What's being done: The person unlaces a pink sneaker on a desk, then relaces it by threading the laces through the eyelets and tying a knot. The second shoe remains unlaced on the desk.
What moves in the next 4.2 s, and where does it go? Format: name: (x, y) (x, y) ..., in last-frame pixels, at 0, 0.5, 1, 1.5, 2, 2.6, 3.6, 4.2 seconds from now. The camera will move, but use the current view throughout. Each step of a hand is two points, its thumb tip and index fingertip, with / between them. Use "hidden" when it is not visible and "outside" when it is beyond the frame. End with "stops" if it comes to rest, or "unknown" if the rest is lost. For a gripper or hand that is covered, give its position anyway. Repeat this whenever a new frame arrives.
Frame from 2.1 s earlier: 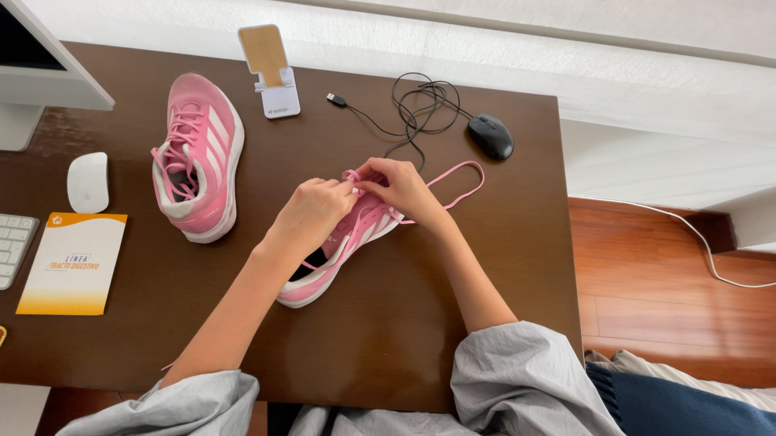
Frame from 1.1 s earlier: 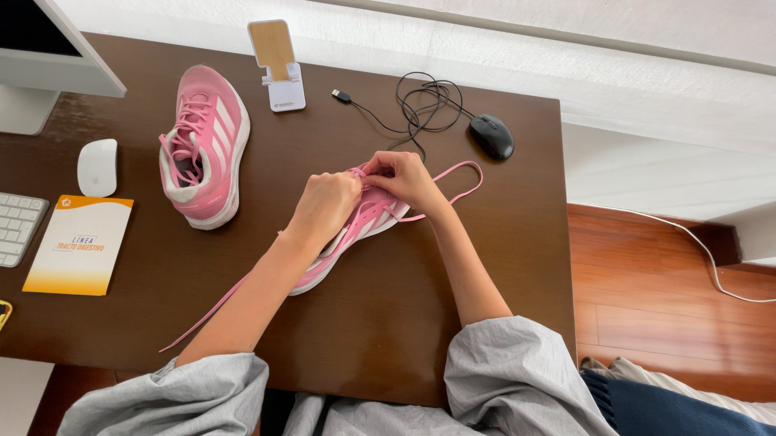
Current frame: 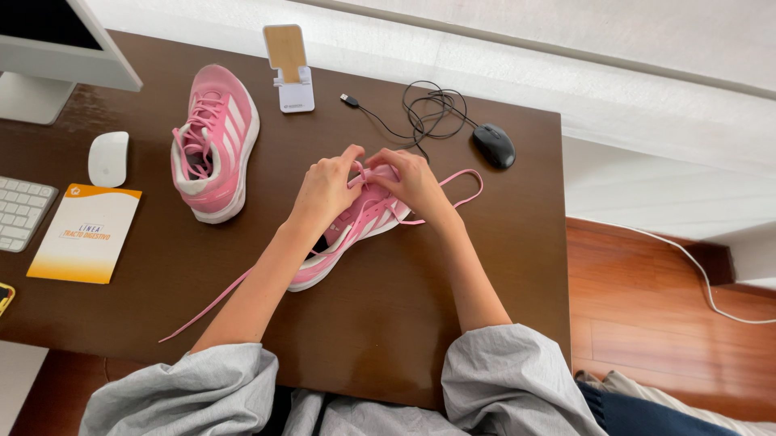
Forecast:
pink sneaker with white stripes: (352, 220) (347, 233) (355, 229) (356, 232) (349, 225) (343, 224) (335, 229) (335, 229)
pink shoelace: (366, 187) (359, 191) (359, 191) (357, 190) (335, 194) (340, 206) (320, 197) (337, 195)
left hand: (359, 183)/(359, 158) (351, 188)/(355, 179) (357, 194)/(352, 195) (352, 190)/(348, 193) (333, 187)/(327, 194) (318, 188)/(321, 176) (315, 194)/(299, 154) (315, 191)/(305, 158)
right hand: (369, 179)/(373, 169) (362, 192)/(366, 185) (364, 188)/(366, 191) (362, 187)/(360, 191) (339, 213)/(338, 207) (366, 217)/(354, 217) (318, 203)/(323, 200) (373, 219)/(370, 208)

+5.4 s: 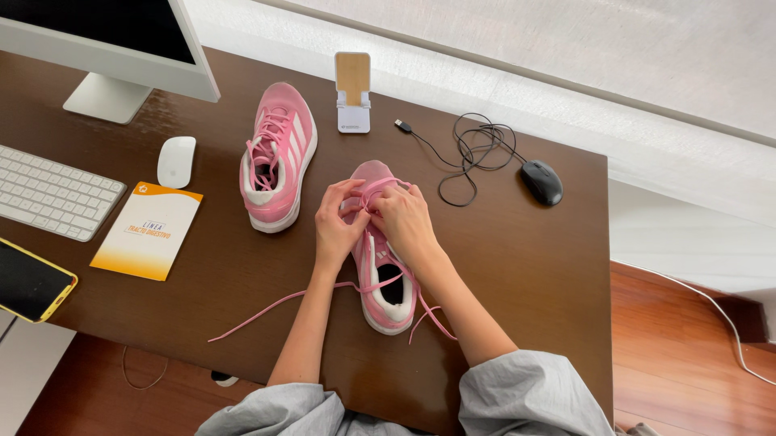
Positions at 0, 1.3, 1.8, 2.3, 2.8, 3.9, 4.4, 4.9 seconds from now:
pink shoelace: (370, 218) (378, 224) (382, 224) (380, 235) (373, 225) (425, 223) (453, 213) (491, 204)
left hand: (365, 210)/(362, 181) (364, 209)/(366, 187) (364, 208)/(366, 189) (368, 210)/(366, 187) (371, 212)/(372, 189) (364, 214)/(369, 198) (374, 236)/(386, 220) (371, 224)/(373, 217)
right hand: (368, 215)/(372, 211) (388, 228)/(389, 218) (390, 221)/(395, 220) (397, 241)/(396, 237) (385, 239)/(379, 222) (438, 225)/(440, 225) (477, 214)/(476, 198) (548, 200)/(547, 179)

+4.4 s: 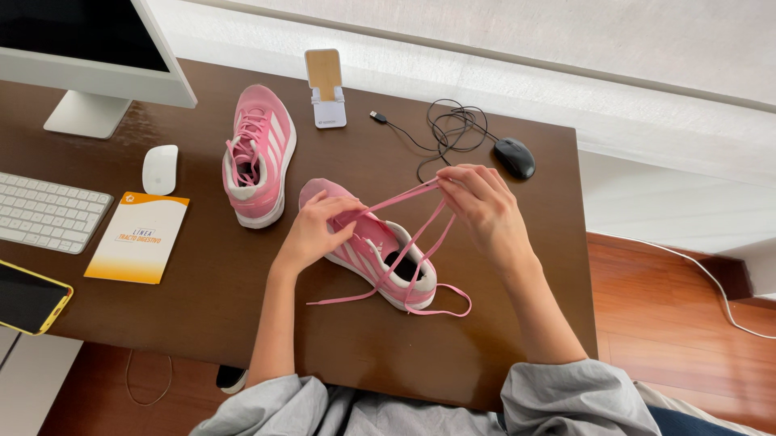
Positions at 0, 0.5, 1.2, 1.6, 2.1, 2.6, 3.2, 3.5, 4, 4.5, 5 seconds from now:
pink sneaker with white stripes: (367, 245) (358, 247) (354, 250) (347, 253) (346, 250) (340, 250) (354, 253) (355, 251) (352, 255) (341, 259) (339, 261)
pink shoelace: (418, 194) (457, 183) (475, 181) (484, 194) (498, 227) (484, 239) (466, 224) (467, 221) (450, 236) (429, 242) (426, 237)
left hand: (350, 226)/(361, 209) (346, 215)/(347, 208) (326, 200)/(326, 199) (312, 213)/(315, 208) (334, 224)/(338, 221) (327, 227)/(333, 224) (336, 230)/(336, 220) (329, 233)/(327, 226) (336, 266)/(338, 259) (315, 258)/(310, 245) (319, 262)/(314, 245)
right hand: (443, 193)/(441, 178) (513, 174)/(510, 154) (548, 172)/(553, 163) (598, 184)/(603, 180) (608, 219)/(610, 217) (591, 250)/(591, 239) (545, 209)/(547, 206) (569, 212)/(570, 211) (435, 214)/(434, 207) (330, 238)/(335, 232) (317, 248)/(315, 245)

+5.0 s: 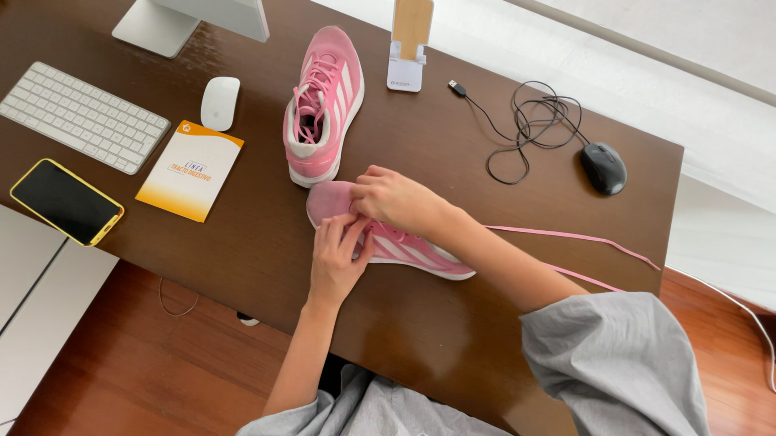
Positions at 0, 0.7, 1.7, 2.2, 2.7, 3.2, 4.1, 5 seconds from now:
pink shoelace: (485, 230) (492, 230) (478, 227) (476, 223) (467, 210) (464, 218) (471, 209) (539, 221)
left hand: (367, 232)/(367, 215) (366, 232)/(363, 218) (377, 234)/(338, 187) (377, 230)/(340, 182) (378, 229)/(340, 184) (376, 230)/(341, 187) (377, 227)/(357, 191) (492, 209)/(497, 200)
right hand: (367, 218)/(366, 214) (365, 218)/(359, 212) (382, 212)/(377, 184) (399, 214)/(394, 208) (464, 228)/(462, 221) (447, 224)/(445, 204) (435, 204)/(440, 200) (616, 240)/(600, 234)

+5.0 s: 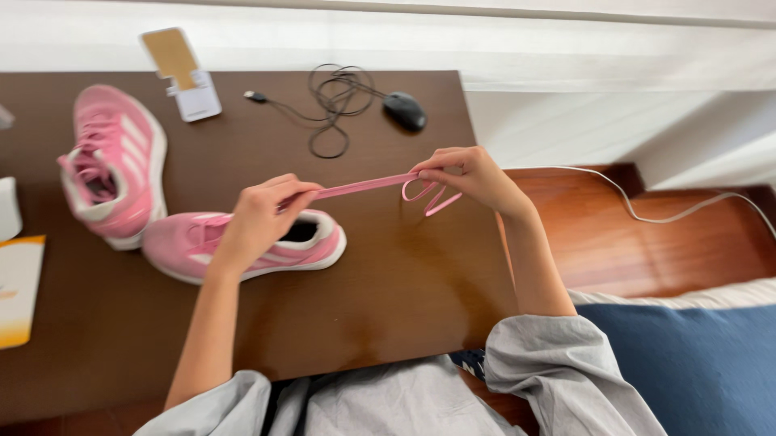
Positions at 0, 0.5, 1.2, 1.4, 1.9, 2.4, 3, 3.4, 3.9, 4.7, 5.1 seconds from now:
pink sneaker with white stripes: (240, 246) (240, 246) (240, 246) (240, 246) (240, 246) (240, 246) (240, 246) (246, 248) (233, 248) (252, 244) (259, 240)
pink shoelace: (370, 185) (429, 194) (443, 208) (436, 213) (407, 221) (400, 212) (407, 210) (415, 194) (423, 205) (411, 215) (408, 199)
left hand: (311, 194)/(314, 185) (355, 202)/(358, 204) (482, 203)/(477, 205) (471, 204)/(469, 206) (380, 240)/(378, 240) (339, 253)/(338, 248) (353, 246)/(356, 231) (352, 241)/(354, 188) (340, 246)/(341, 203) (333, 228)/(323, 187) (249, 222)/(247, 201)
right hand: (425, 174)/(415, 175) (520, 175)/(512, 174) (524, 199)/(520, 200) (473, 214)/(451, 208) (456, 189)/(436, 187) (470, 170)/(452, 168) (504, 162)/(490, 158) (571, 174)/(562, 171) (568, 183)/(556, 179) (522, 185)/(522, 185) (582, 172)/(576, 176)

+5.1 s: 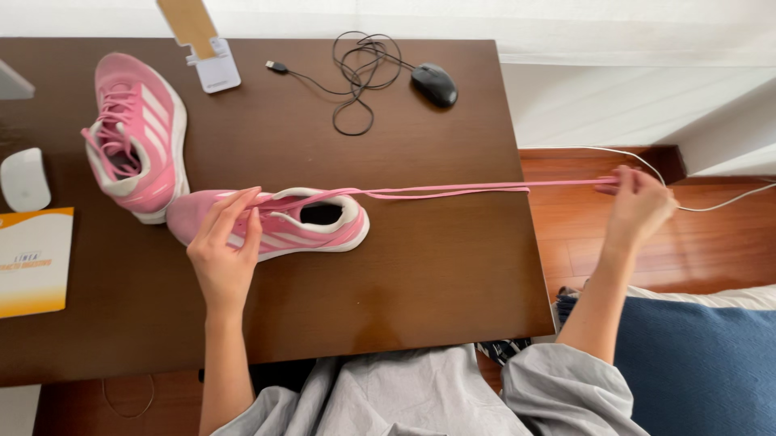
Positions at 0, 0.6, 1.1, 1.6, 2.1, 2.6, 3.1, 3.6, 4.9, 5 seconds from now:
pink sneaker with white stripes: (269, 225) (269, 226) (276, 228) (253, 242) (260, 240) (261, 239) (265, 234) (258, 236) (249, 231) (246, 229)
pink shoelace: (424, 190) (410, 196) (396, 215) (321, 215) (340, 214) (342, 211) (346, 208) (345, 213) (333, 195) (339, 191)
left hand: (256, 209)/(254, 187) (230, 238)/(232, 223) (205, 239)/(191, 216) (213, 222)/(205, 223) (209, 225)/(203, 230) (209, 228)/(201, 228) (216, 240)/(204, 223) (215, 251)/(185, 221) (271, 219)/(261, 193) (307, 208)/(297, 180)
right hand: (621, 167)/(613, 171) (649, 168)/(635, 170) (567, 187)/(560, 186) (274, 229)/(264, 212) (251, 222)/(244, 214) (256, 216)/(245, 210) (363, 200)/(360, 192) (292, 222)/(294, 221) (349, 200)/(323, 182) (357, 198)/(337, 186)

